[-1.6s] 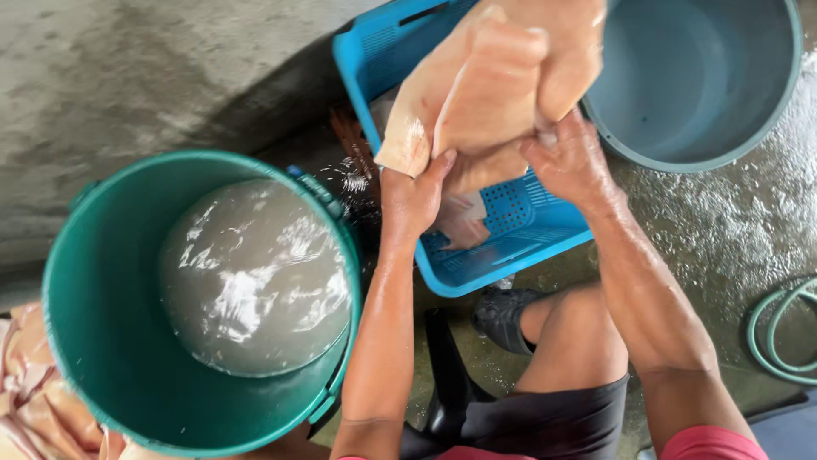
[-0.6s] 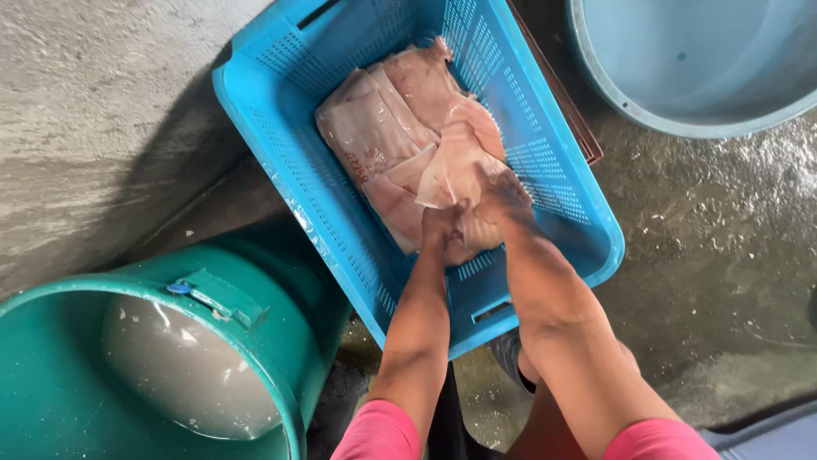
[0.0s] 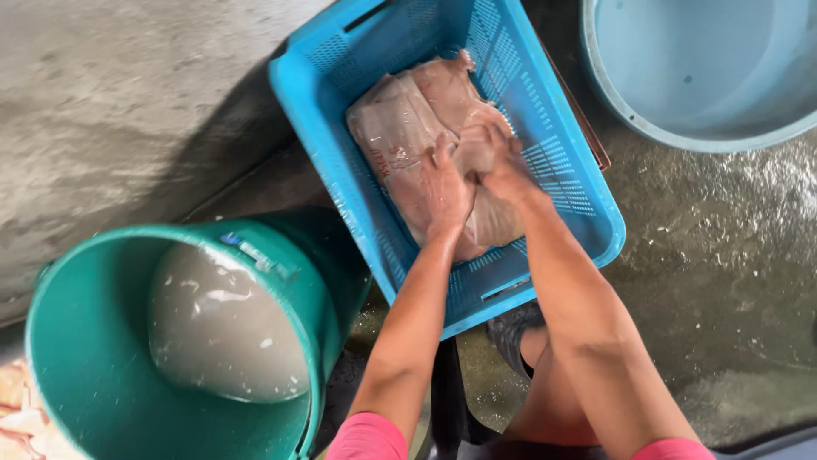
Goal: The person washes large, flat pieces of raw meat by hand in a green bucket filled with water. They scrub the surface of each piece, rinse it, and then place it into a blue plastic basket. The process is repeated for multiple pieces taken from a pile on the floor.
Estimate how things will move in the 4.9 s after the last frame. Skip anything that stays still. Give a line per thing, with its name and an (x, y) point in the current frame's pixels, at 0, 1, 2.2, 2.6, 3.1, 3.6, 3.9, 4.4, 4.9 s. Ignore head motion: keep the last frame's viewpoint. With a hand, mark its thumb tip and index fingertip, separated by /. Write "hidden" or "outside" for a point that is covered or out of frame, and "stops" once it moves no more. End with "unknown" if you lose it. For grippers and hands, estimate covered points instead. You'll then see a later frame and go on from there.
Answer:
bunch of raw pork skin slabs: (479, 179) (438, 215) stops
bunch of raw pork skin slabs: hidden hidden (223, 317) (270, 283) (254, 275) (278, 268) (250, 272) (258, 296) (277, 257)
left hand: (472, 175)/(439, 134) (218, 320)/(171, 299) (198, 304)/(244, 285) (272, 295)/(278, 289) (241, 293)/(241, 290) (271, 280)/(284, 283) (271, 288)/(281, 276) (245, 303)/(256, 287) (236, 278)/(234, 284)
right hand: (477, 181)/(488, 122) (246, 297)/(217, 249) (215, 316)/(220, 311) (243, 255)/(243, 245) (334, 249)/(339, 240) (282, 228)/(290, 218) (220, 269)/(212, 258) (232, 304)/(233, 282) (286, 257)/(301, 250)

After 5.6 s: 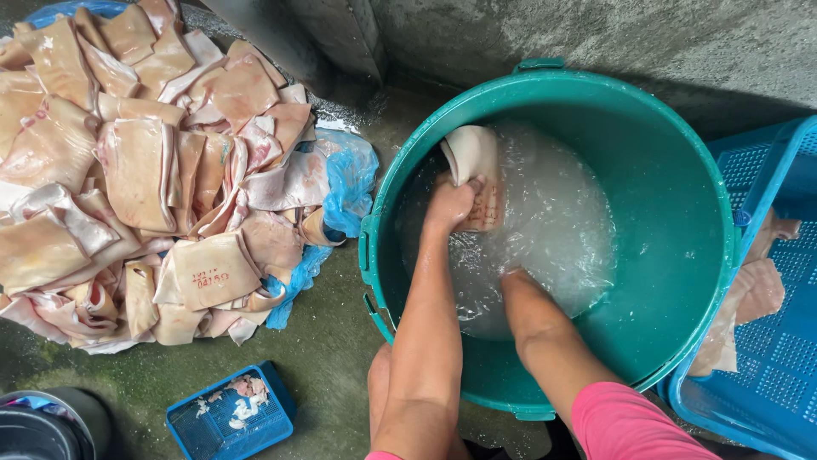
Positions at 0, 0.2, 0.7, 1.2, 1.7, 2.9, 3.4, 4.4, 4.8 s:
bunch of raw pork skin slabs: (475, 179) (475, 182) (479, 201) (503, 222) (529, 200) (490, 180) (473, 189) (502, 227) (499, 252)
left hand: (480, 180)/(474, 178) (474, 185)/(470, 187) (454, 202)/(446, 199) (444, 205)/(450, 210) (469, 203)/(488, 200) (441, 184)/(452, 176) (474, 194)/(471, 189) (477, 207)/(495, 216) (482, 221)/(481, 222)
right hand: (501, 222)/(507, 230) (514, 226)/(520, 236) (537, 224)/(545, 234) (596, 234)/(599, 237) (627, 158)/(604, 171) (549, 173)/(553, 162) (501, 267)/(507, 256) (511, 221)/(519, 185) (505, 199)/(522, 189)

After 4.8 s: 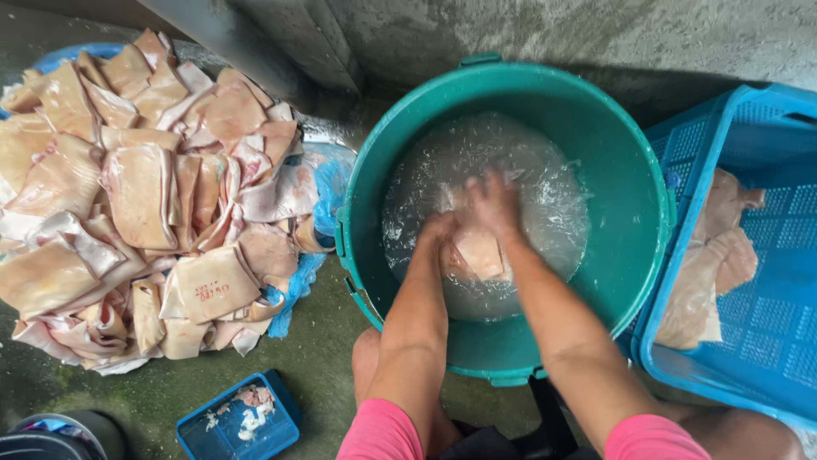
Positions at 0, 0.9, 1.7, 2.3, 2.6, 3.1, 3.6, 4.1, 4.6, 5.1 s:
bunch of raw pork skin slabs: (475, 236) (463, 204) (483, 166) (491, 127) (489, 124) (491, 127) (490, 130) (498, 126) (647, 121) outside
left hand: (459, 210)/(459, 213) (452, 206)/(458, 201) (471, 165)/(464, 137) (482, 152)/(458, 128) (482, 148)/(458, 132) (484, 151)/(460, 133) (483, 153)/(462, 137) (490, 155)/(466, 140) (620, 162)/(605, 136) outside
right hand: (473, 184)/(489, 176) (472, 181)/(470, 179) (495, 171)/(501, 135) (504, 152)/(540, 117) (507, 146)/(542, 116) (507, 150)/(542, 121) (506, 153)/(541, 120) (515, 151)/(550, 121) (661, 161)/(727, 122) outside

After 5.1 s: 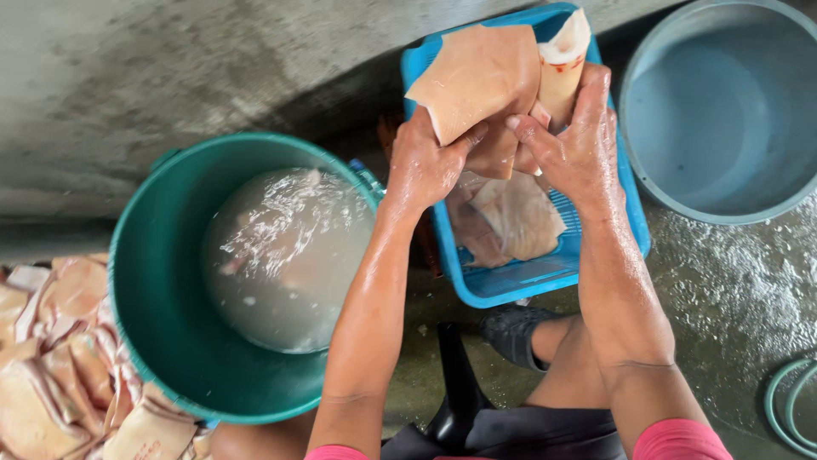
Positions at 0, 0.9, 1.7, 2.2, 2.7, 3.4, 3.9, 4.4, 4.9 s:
bunch of raw pork skin slabs: (495, 89) (495, 123) (477, 126) stops
bunch of raw pork skin slabs: hidden hidden hidden hidden hidden hidden hidden (314, 253) (281, 249)
left hand: (479, 129)/(457, 100) (497, 127)/(479, 113) (515, 100)/(502, 52) (294, 175)/(264, 140) (269, 263)/(270, 248) (310, 262)/(307, 266) (304, 258)/(317, 267) (269, 258)/(304, 251) (260, 268)/(287, 246)
right hand: (515, 119)/(565, 72) (508, 134)/(525, 105) (521, 102)/(526, 67) (310, 184)/(288, 163) (307, 257)/(305, 226) (345, 257)/(351, 241) (343, 269)/(347, 260) (314, 239)/(315, 237) (285, 284)/(273, 271)

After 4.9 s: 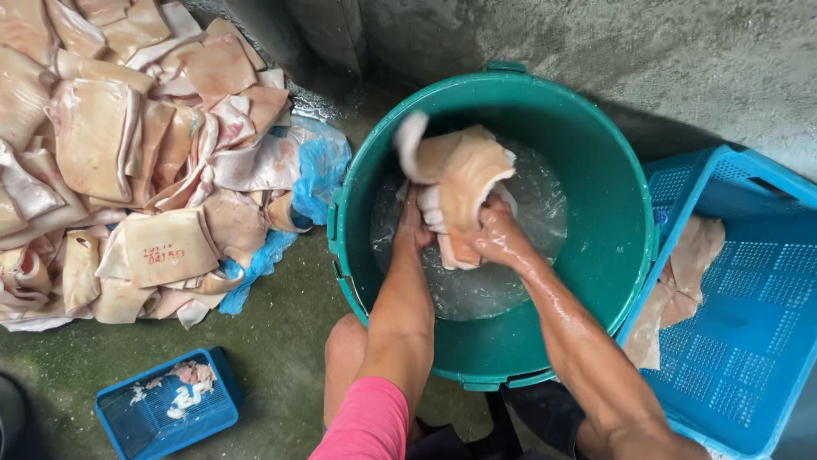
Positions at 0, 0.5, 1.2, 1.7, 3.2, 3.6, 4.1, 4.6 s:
bunch of raw pork skin slabs: (460, 185) (454, 195) (471, 193) (498, 198) (456, 212) (456, 195) (456, 216) (447, 215)
left hand: (410, 177)/(437, 179) (422, 189)/(440, 186) (471, 196)/(455, 170) (495, 199)/(476, 171) (453, 192)/(462, 197) (432, 184)/(455, 190) (447, 196)/(463, 202) (446, 193)/(460, 200)
right hand: (465, 226)/(460, 204) (504, 167)/(493, 160) (485, 201)/(505, 173) (538, 168)/(522, 157) (528, 207)/(520, 197) (443, 230)/(445, 225) (457, 200)/(463, 179) (443, 198)/(441, 184)

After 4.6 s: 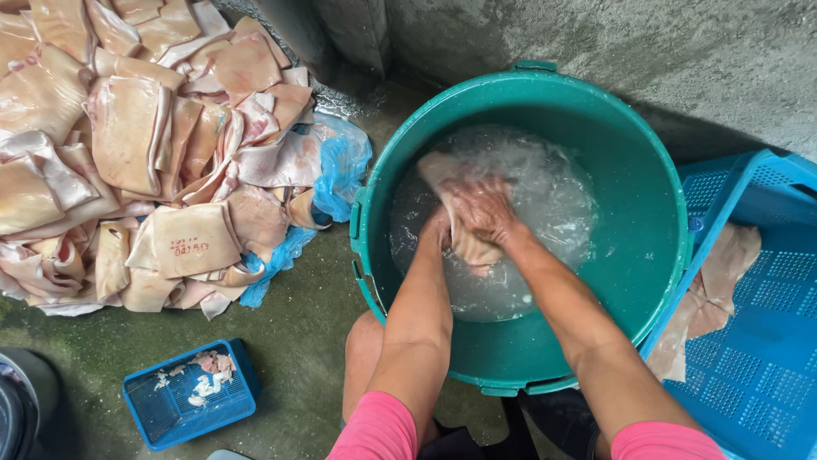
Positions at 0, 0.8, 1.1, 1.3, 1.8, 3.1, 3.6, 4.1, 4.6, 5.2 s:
bunch of raw pork skin slabs: (467, 215) (483, 217) (479, 201) (497, 191) (500, 203) (503, 203) (470, 225) (472, 194) (487, 208) (515, 199)
left hand: (467, 193)/(480, 201) (465, 202)/(475, 205) (463, 190)/(478, 191) (463, 184)/(471, 185) (436, 165)/(440, 169) (464, 188)/(473, 190) (455, 193)/(471, 196) (438, 175)/(462, 170) (445, 174)/(470, 173) (459, 182)/(483, 185)
right hand: (464, 198)/(462, 183) (502, 181)/(510, 170) (490, 184)/(497, 177) (517, 191)/(517, 184) (519, 218)/(518, 216) (530, 169)/(527, 156) (461, 224)/(470, 196) (507, 206)/(501, 189) (530, 242)/(523, 225) (566, 194)/(556, 179)

